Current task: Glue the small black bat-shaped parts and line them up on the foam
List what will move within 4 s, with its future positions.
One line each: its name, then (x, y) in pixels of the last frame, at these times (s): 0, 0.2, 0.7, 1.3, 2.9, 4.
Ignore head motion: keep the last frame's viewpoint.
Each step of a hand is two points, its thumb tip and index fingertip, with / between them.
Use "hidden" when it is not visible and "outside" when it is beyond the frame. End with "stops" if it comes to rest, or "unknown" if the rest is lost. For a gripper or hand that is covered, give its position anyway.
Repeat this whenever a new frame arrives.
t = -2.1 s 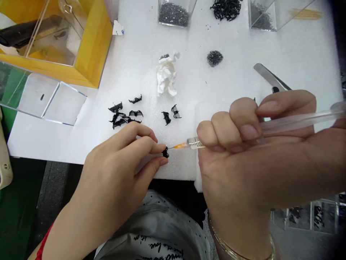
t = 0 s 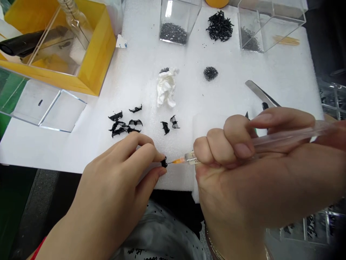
clear glue syringe with orange needle: (255, 145) (255, 145) (256, 147) (271, 151) hidden (247, 152)
small black bat-shaped part: (164, 162) (164, 163) (164, 163) (178, 148) (173, 137) (173, 137)
small black bat-shaped part: (135, 123) (135, 123) (135, 123) (135, 123) (155, 163) (162, 171)
left hand: (155, 165)/(159, 164) (156, 166)/(159, 165) (156, 165)/(158, 164) (168, 153)/(175, 146) (149, 170)/(157, 158) (155, 173)/(159, 175)
right hand: (328, 116)/(280, 125) (321, 117)/(280, 127) (325, 115)/(281, 127) outside/(304, 134) unknown

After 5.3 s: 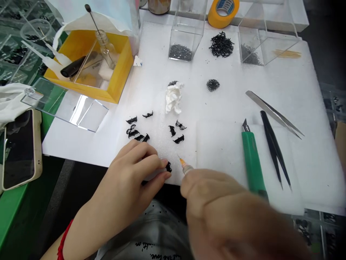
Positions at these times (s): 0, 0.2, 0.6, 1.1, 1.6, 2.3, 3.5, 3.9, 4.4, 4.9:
clear glue syringe with orange needle: (260, 156) (263, 157) (243, 155) (240, 155) (241, 155) (263, 160) (258, 156) (256, 148) (239, 150) (237, 149)
small black bat-shaped part: (169, 167) (169, 167) (169, 167) (169, 167) (169, 167) (169, 153) (168, 138) stops
small black bat-shaped part: (148, 115) (148, 115) (148, 115) (148, 115) (148, 115) (148, 115) (163, 165) (164, 166) (165, 169) (166, 170)
left hand: (163, 169)/(166, 172) (164, 168)/(166, 170) (163, 169)/(165, 169) (161, 168)/(163, 170) (162, 169)/(163, 171) (166, 156)/(165, 154) (149, 167)/(170, 155) (156, 167)/(162, 160) (161, 171)/(162, 170) (161, 172)/(160, 177)

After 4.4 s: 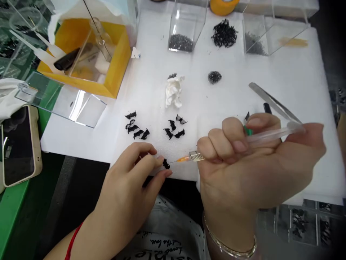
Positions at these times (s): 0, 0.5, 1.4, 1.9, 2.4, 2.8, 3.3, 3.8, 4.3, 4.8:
clear glue syringe with orange needle: (241, 144) (240, 143) (236, 142) (244, 146) (252, 151) (242, 147) (238, 147) (236, 148) (233, 149) (221, 153)
small black bat-shaped part: (166, 164) (166, 165) (166, 165) (166, 165) (166, 165) (166, 165) (166, 165) (166, 166) (166, 165) (157, 134)
left hand: (162, 166)/(162, 165) (161, 167)/(161, 172) (160, 165)/(160, 171) (159, 165)/(160, 172) (158, 166)/(162, 171) (157, 166)/(161, 172) (158, 166)/(162, 171) (158, 167)/(161, 171) (159, 167)/(160, 170) (152, 141)/(156, 129)
right hand: (312, 120)/(265, 134) (289, 123)/(251, 134) (275, 120)/(245, 136) unknown

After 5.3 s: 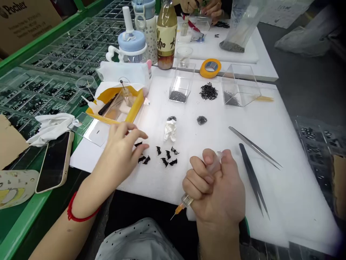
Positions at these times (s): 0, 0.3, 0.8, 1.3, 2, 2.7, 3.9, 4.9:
clear glue syringe with orange needle: (200, 185) (200, 182) (216, 177) (214, 170) (215, 173) (205, 174) hidden (261, 209)
small black bat-shaped part: (135, 143) (134, 142) (156, 179) (157, 184) (161, 187) (162, 188) (161, 187) (161, 192)
left hand: (144, 143)/(145, 137) (139, 141)/(139, 145) (154, 180)/(159, 175) (151, 186)/(158, 177) (155, 189)/(159, 185) (156, 190)/(159, 188) (156, 187)/(159, 189) (159, 197)/(165, 186)
right hand: (223, 149)/(213, 164) (226, 151)/(216, 164) (259, 162)/(238, 171) (257, 155)/(229, 161) (252, 161)/(214, 167) (226, 153)/(207, 172) unknown

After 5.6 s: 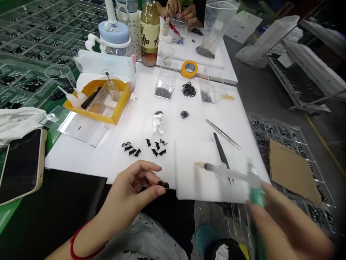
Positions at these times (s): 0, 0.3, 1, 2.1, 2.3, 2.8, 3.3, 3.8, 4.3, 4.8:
green craft knife: (202, 201) (199, 228) hidden hidden hidden (176, 214) (178, 207) (175, 215) (169, 206) (186, 202)
small black bat-shaped part: (164, 186) (162, 186) (158, 201) (169, 203) (169, 205) (171, 208) (168, 198) (157, 191) (155, 193) (159, 191)
left hand: (163, 186)/(159, 171) (162, 188)/(163, 165) (161, 203)/(164, 173) (170, 206)/(158, 208) (170, 207)/(158, 210) (171, 211)/(161, 219) (168, 203)/(157, 213) (152, 196)/(147, 200) (152, 202)/(152, 206) (151, 204)/(161, 203)

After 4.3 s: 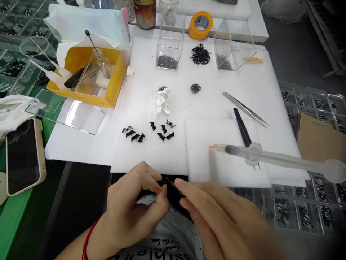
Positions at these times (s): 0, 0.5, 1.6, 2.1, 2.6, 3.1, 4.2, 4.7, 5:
green craft knife: (181, 196) (201, 190) (202, 186) (210, 188) (202, 186) (225, 193) (231, 145) stops
small black bat-shaped part: (164, 183) (169, 179) (172, 179) (172, 177) (172, 178) (168, 172) (157, 159) (156, 156) (160, 160)
left hand: (161, 192)/(160, 199) (161, 192)/(171, 193) (163, 185)/(169, 185) (164, 185)/(170, 184) (165, 183)/(173, 183) (167, 178)/(172, 173) (152, 159)/(158, 161) (156, 162)/(151, 159) (155, 165)/(159, 156)
right hand: (192, 204)/(175, 182) (195, 194)/(175, 180) (201, 189)/(181, 185) (198, 190)/(182, 180) (194, 189)/(180, 183) (191, 183)/(179, 174) (241, 163)/(242, 138) unknown

